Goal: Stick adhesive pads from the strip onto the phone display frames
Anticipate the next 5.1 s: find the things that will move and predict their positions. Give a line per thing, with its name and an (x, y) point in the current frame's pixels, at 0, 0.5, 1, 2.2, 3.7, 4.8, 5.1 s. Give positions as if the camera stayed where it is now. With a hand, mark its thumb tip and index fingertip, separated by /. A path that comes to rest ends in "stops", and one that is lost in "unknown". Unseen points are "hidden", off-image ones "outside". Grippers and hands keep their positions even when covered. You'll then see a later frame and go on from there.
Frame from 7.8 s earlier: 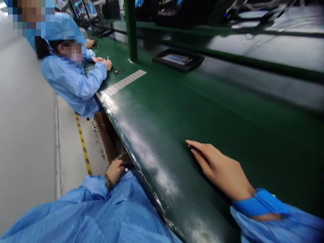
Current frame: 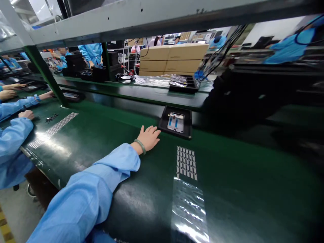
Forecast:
black tray with phone display frame: (176, 122) (174, 121) (161, 123) (137, 188) stops
black tweezers: hidden hidden (253, 201) (201, 179) (204, 179) (154, 154) (153, 159)
small adhesive pad: hidden hidden hidden hidden (182, 175) (136, 155) (135, 159)
left hand: (159, 139)/(161, 132) (161, 127)/(162, 128) (151, 131)/(152, 129) (182, 186)/(183, 172) (179, 186)/(184, 170) (130, 174)/(132, 165) (131, 177)/(132, 167)

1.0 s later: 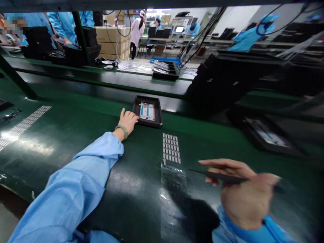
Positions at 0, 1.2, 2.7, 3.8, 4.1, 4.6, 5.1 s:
black tray with phone display frame: (147, 111) (127, 183) stops
black tweezers: (230, 178) (185, 162) (188, 162) (143, 145) (141, 151) (140, 153) (140, 153)
small adhesive pad: hidden hidden (169, 161) (124, 148) (123, 152) stops
left hand: (137, 120)/(138, 118) (168, 171)/(168, 157) (166, 171)/(169, 155) (119, 169)/(120, 159) (120, 171)/(121, 161) stops
right hand: (263, 171)/(212, 166) (171, 158)/(176, 160) (177, 158)/(180, 158) (132, 144)/(137, 144) (130, 151)/(135, 151) (128, 153)/(132, 154) (128, 153)/(132, 154)

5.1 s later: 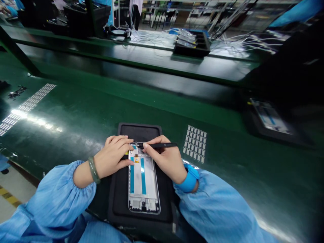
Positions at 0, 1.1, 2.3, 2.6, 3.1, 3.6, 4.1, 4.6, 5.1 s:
black tweezers: (158, 145) (161, 136) (154, 143) (155, 144) (154, 143) (149, 142) (156, 143) (154, 143) (150, 135)
left hand: (133, 162)/(134, 151) (138, 160)/(138, 148) stops
right hand: (144, 144)/(148, 145) (146, 135)/(149, 134) (142, 142)/(143, 141) (142, 143)/(144, 141) (143, 143)/(143, 142) (141, 143)/(140, 142) (143, 142)/(146, 140) (141, 142)/(142, 141) (139, 136)/(141, 137)

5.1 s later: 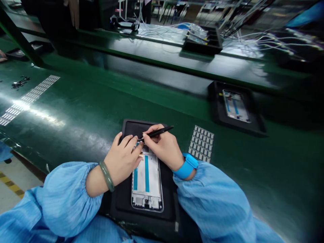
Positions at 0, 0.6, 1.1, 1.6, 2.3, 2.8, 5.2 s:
black tray with phone display frame: (146, 173) (146, 173) (146, 173) (146, 173) (146, 173) (147, 168) (140, 69)
black tray with phone display frame: (236, 107) (236, 107) (236, 107) (236, 107) (236, 107) (217, 99) (149, 132)
black tweezers: (156, 133) (155, 136) (154, 137) (161, 133) (158, 133) (229, 121) hidden
left hand: (141, 156)/(143, 143) (142, 156)/(143, 143) (141, 156)/(142, 144) (142, 156)/(143, 143) (141, 155)/(142, 144) (190, 189)/(169, 156) unknown
right hand: (144, 134)/(146, 134) (146, 136)/(146, 136) (145, 137)/(144, 137) (147, 134)/(150, 134) (143, 135)/(147, 134) (226, 121)/(226, 121) unknown

